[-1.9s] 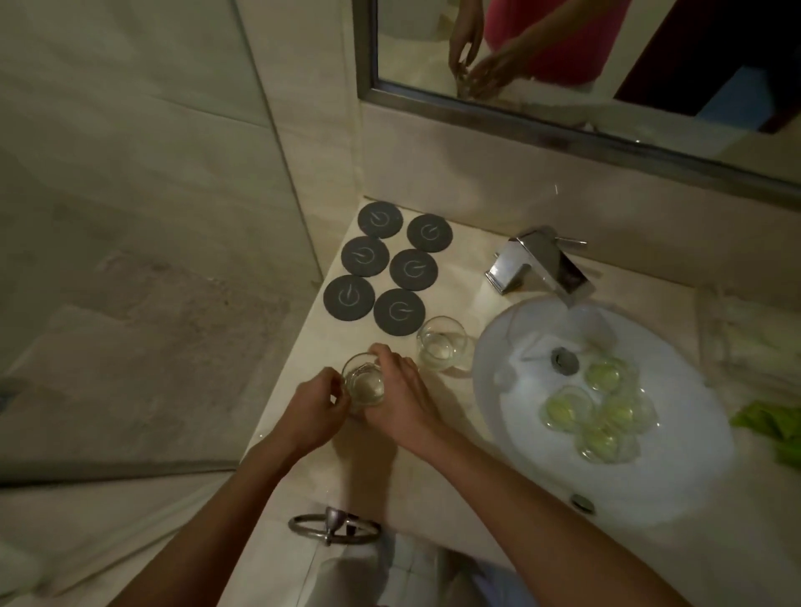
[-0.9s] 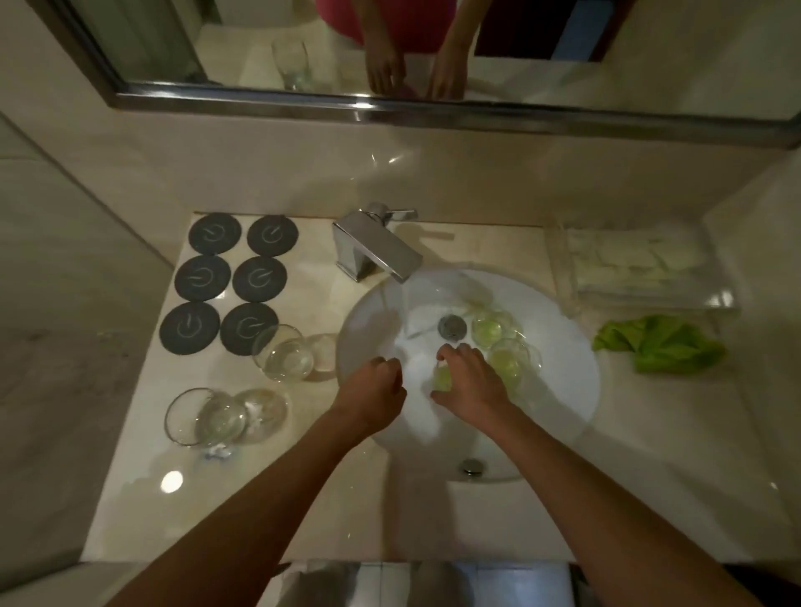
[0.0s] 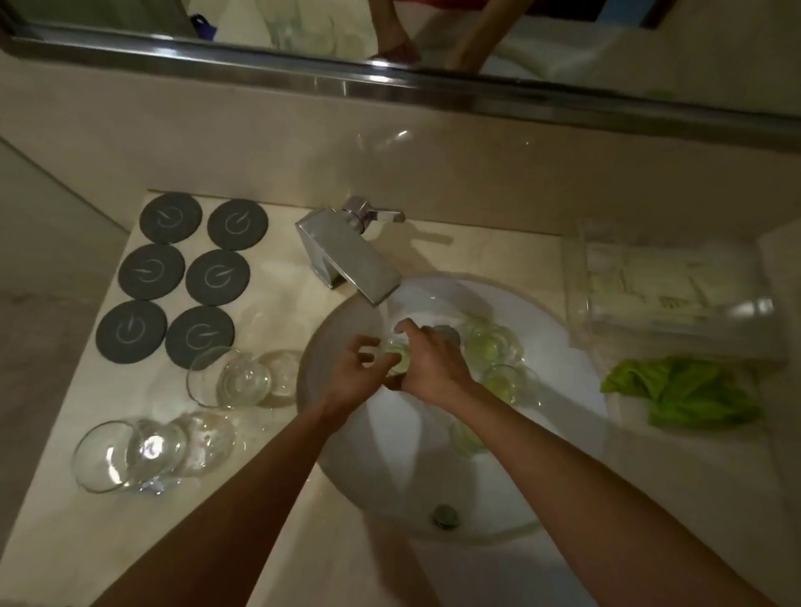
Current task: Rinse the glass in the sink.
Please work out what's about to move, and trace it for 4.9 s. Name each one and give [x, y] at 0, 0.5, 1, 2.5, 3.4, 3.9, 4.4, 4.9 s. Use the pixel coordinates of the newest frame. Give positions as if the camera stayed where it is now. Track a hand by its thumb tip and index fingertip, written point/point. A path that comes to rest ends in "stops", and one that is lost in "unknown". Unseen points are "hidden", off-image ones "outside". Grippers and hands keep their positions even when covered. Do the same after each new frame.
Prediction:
clear drinking glass: [394, 357] [388, 319] [376, 313] [371, 347] [382, 318] [382, 324] [371, 317] [381, 329]
left hand: [395, 350]/[383, 342] [374, 326]/[380, 322] [369, 319]/[371, 321] [354, 324]/[375, 337] [400, 335]/[379, 304] [394, 316]/[405, 326] [388, 346]/[364, 313] [389, 364]/[384, 314]
right hand: [384, 381]/[398, 329] [366, 346]/[394, 299] [359, 337]/[391, 297] [380, 309]/[373, 341] [414, 283]/[386, 300] [410, 288]/[381, 307] [401, 302]/[375, 327] [387, 342]/[393, 334]

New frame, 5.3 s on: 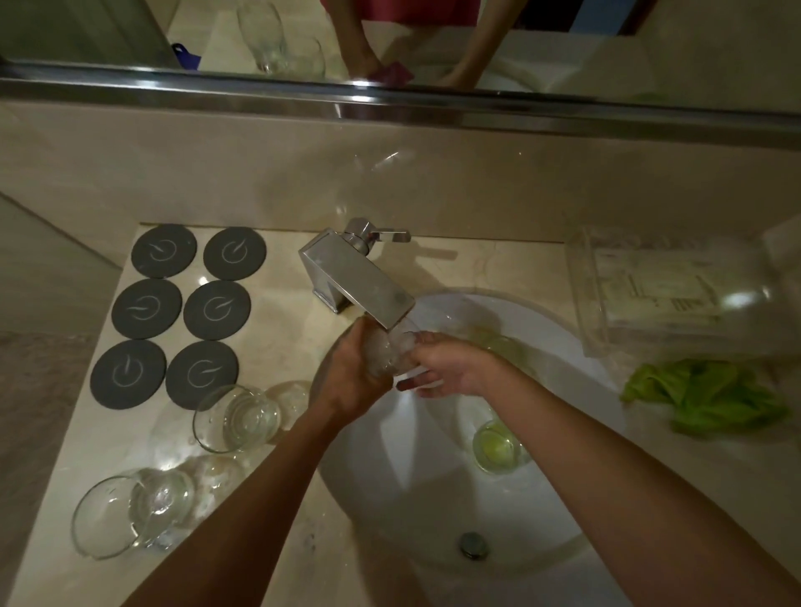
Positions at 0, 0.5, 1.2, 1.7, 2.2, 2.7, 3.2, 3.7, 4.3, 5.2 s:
clear drinking glass: [389, 348] [388, 350] [396, 360] [401, 351] [393, 356] [391, 357] [396, 346] [391, 354] [399, 375] [354, 468]
left hand: [397, 374]/[391, 323] [388, 383]/[390, 326] [377, 346]/[390, 340] [396, 340]/[395, 339] [400, 373]/[408, 347] [383, 370]/[400, 361] [396, 363]/[403, 348] [378, 346]/[389, 340] [406, 354]/[393, 355] [361, 526]/[327, 475]
right hand: [397, 362]/[393, 361] [394, 328]/[392, 333] [404, 351]/[396, 336] [406, 349]/[402, 330] [398, 348]/[393, 334] [397, 338]/[391, 340] [397, 329]/[403, 329] [395, 361]/[387, 337] [404, 381]/[381, 370] [324, 530]/[351, 446]

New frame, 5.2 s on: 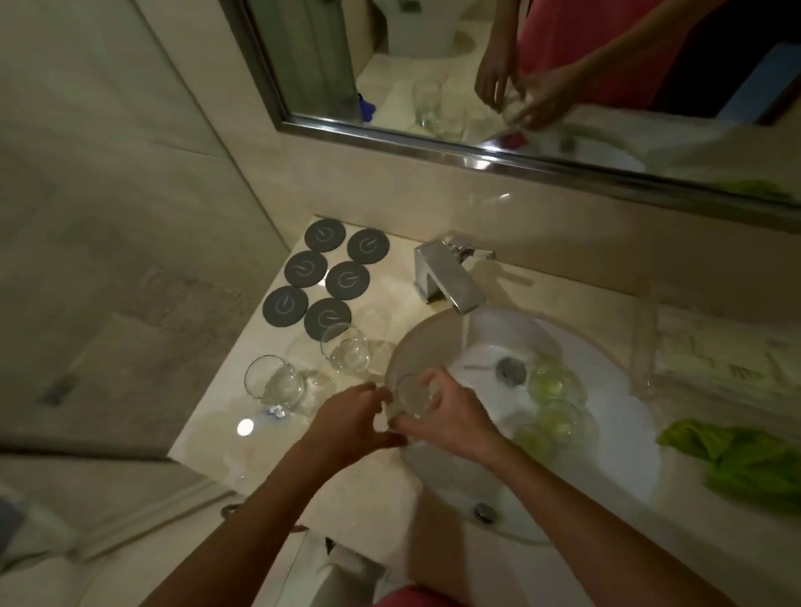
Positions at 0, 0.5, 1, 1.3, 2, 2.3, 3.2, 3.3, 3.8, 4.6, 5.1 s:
clear drinking glass: [414, 395] [320, 409] [314, 399] [311, 393] stops
clear drinking glass: [536, 446] [536, 446] [536, 446] [534, 446] [530, 446] [494, 391] [458, 337] [460, 338] [468, 341] [457, 332] [446, 353]
left hand: [408, 438]/[393, 402] [294, 418]/[294, 415] [335, 392]/[325, 397] [451, 416]/[446, 406] [531, 478]/[529, 424] [506, 416]/[488, 373] [448, 313]/[454, 320] [445, 310]/[452, 321] [445, 315]/[455, 321] [443, 305]/[465, 318] [446, 329]/[448, 344]
right hand: [387, 420]/[416, 385] [312, 435]/[321, 379] [373, 432]/[375, 403] [477, 446]/[488, 433] [573, 458]/[575, 440] [497, 429]/[504, 367] [433, 352]/[465, 319] [438, 350]/[473, 320] [443, 354]/[481, 324] [427, 345]/[468, 322] [447, 323]/[443, 344]

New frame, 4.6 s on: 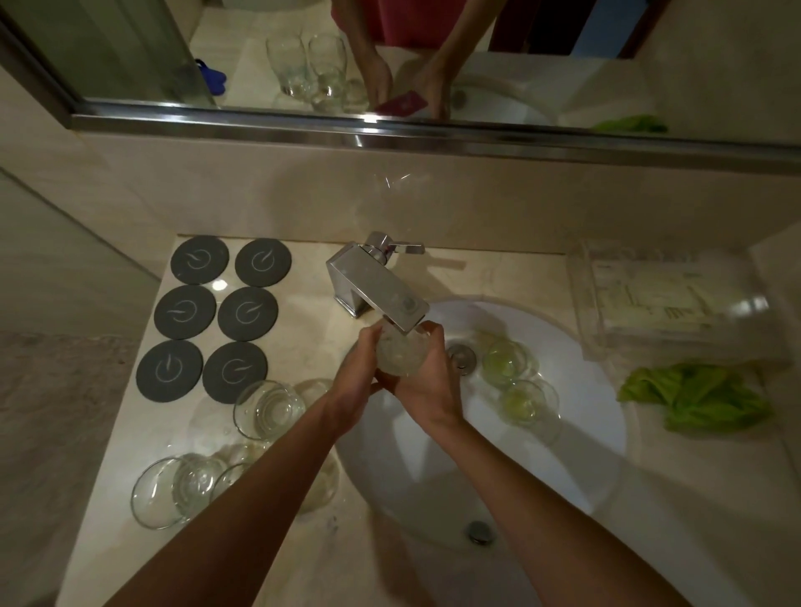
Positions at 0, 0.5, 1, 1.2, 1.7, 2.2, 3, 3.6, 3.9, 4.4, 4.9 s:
clear drinking glass: [402, 349] [394, 374] [404, 352] [404, 345] [399, 353] [402, 352] [405, 346] [407, 343] [407, 344] [420, 350] [421, 347]
left hand: [377, 322]/[407, 329] [387, 347]/[393, 361] [416, 363]/[401, 350] [413, 347]/[400, 349] [394, 332]/[408, 358] [410, 332]/[421, 336] [418, 344]/[383, 331] [414, 345]/[386, 330] [405, 340]/[409, 339] [406, 357]/[416, 351] [420, 366]/[427, 341]
right hand: [370, 373]/[410, 332] [387, 341]/[388, 362] [431, 320]/[404, 342] [426, 315]/[403, 328] [407, 323]/[406, 338] [388, 363]/[406, 363] [414, 368]/[403, 351] [412, 362]/[409, 352] [400, 354]/[399, 340] [396, 375]/[423, 328] [409, 372]/[436, 329]

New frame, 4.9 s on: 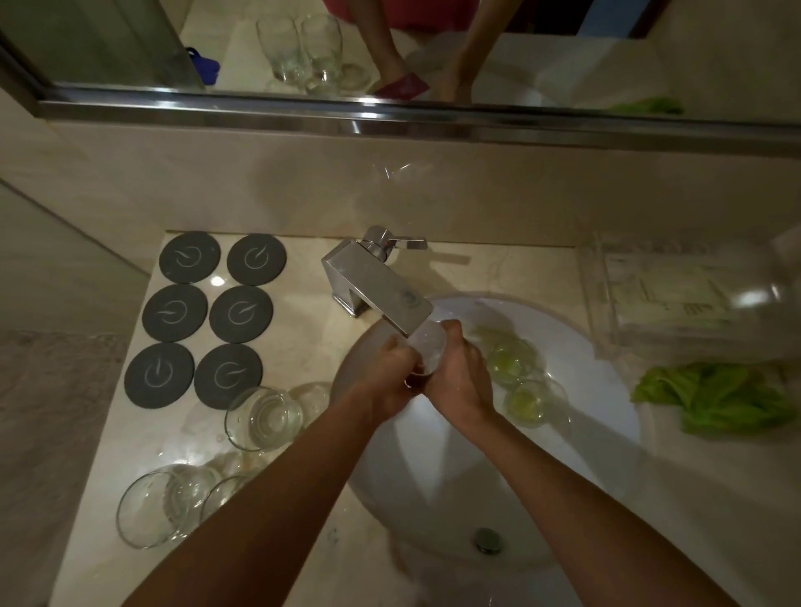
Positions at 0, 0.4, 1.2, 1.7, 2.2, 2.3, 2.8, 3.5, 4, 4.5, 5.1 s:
clear drinking glass: [423, 348] [410, 346] [423, 349] [413, 356] [413, 354] [415, 355] [424, 352] [416, 355] [421, 362] [415, 371] [404, 341]
left hand: [422, 368]/[429, 341] [412, 368]/[424, 337] [420, 364]/[426, 340] [410, 374]/[423, 339] [406, 358]/[411, 342] [407, 362]/[409, 348] [418, 361]/[429, 342] [418, 349]/[421, 340] [414, 332]/[416, 343] [432, 347]/[399, 340] [406, 361]/[383, 330]
right hand: [411, 374]/[439, 328] [395, 372]/[427, 335] [400, 378]/[436, 338] [387, 385]/[423, 346] [399, 384]/[423, 339] [400, 388]/[424, 341] [406, 383]/[432, 332] [405, 368]/[410, 331] [437, 365]/[426, 352] [433, 357]/[405, 382] [385, 348]/[415, 307]

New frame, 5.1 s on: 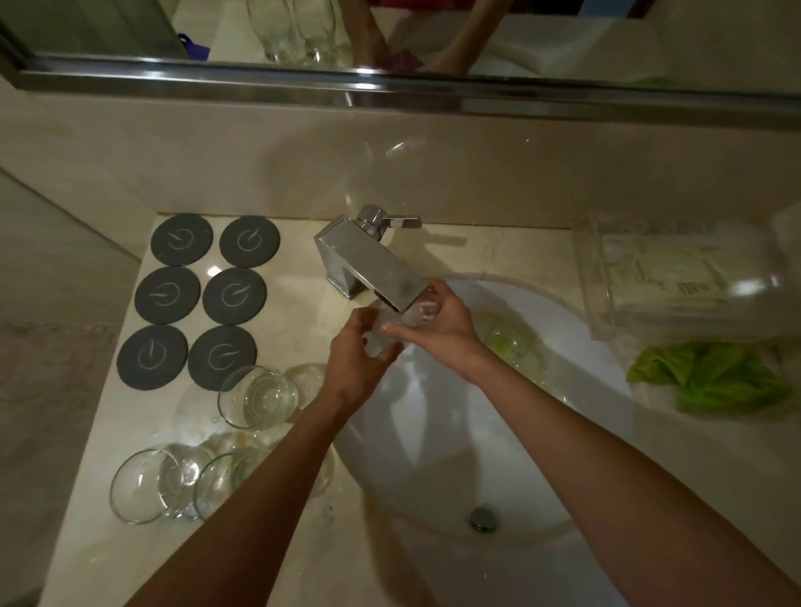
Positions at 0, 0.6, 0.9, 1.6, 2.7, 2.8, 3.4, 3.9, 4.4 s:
clear drinking glass: [400, 322] [408, 337] [424, 372] [324, 544] [181, 597] [181, 597] [181, 597] [181, 597] hidden
clear drinking glass: [530, 385] [530, 385] [530, 385] [530, 385] [530, 385] [530, 385] [520, 380] [510, 384] [405, 328]
left hand: [402, 342]/[379, 311] [387, 338]/[378, 321] [383, 347]/[395, 358] [271, 561]/[274, 562] [281, 513]/[275, 517] [335, 484]/[330, 488] [447, 406]/[446, 409] [442, 387]/[436, 384] [405, 327]/[401, 324]
right hand: [381, 328]/[412, 288] [408, 321]/[421, 328] [432, 344]/[402, 386] outside/[322, 498] [340, 543]/[327, 490] [388, 510]/[386, 461] [515, 412]/[514, 348] [510, 407]/[502, 338] [396, 355]/[413, 304]

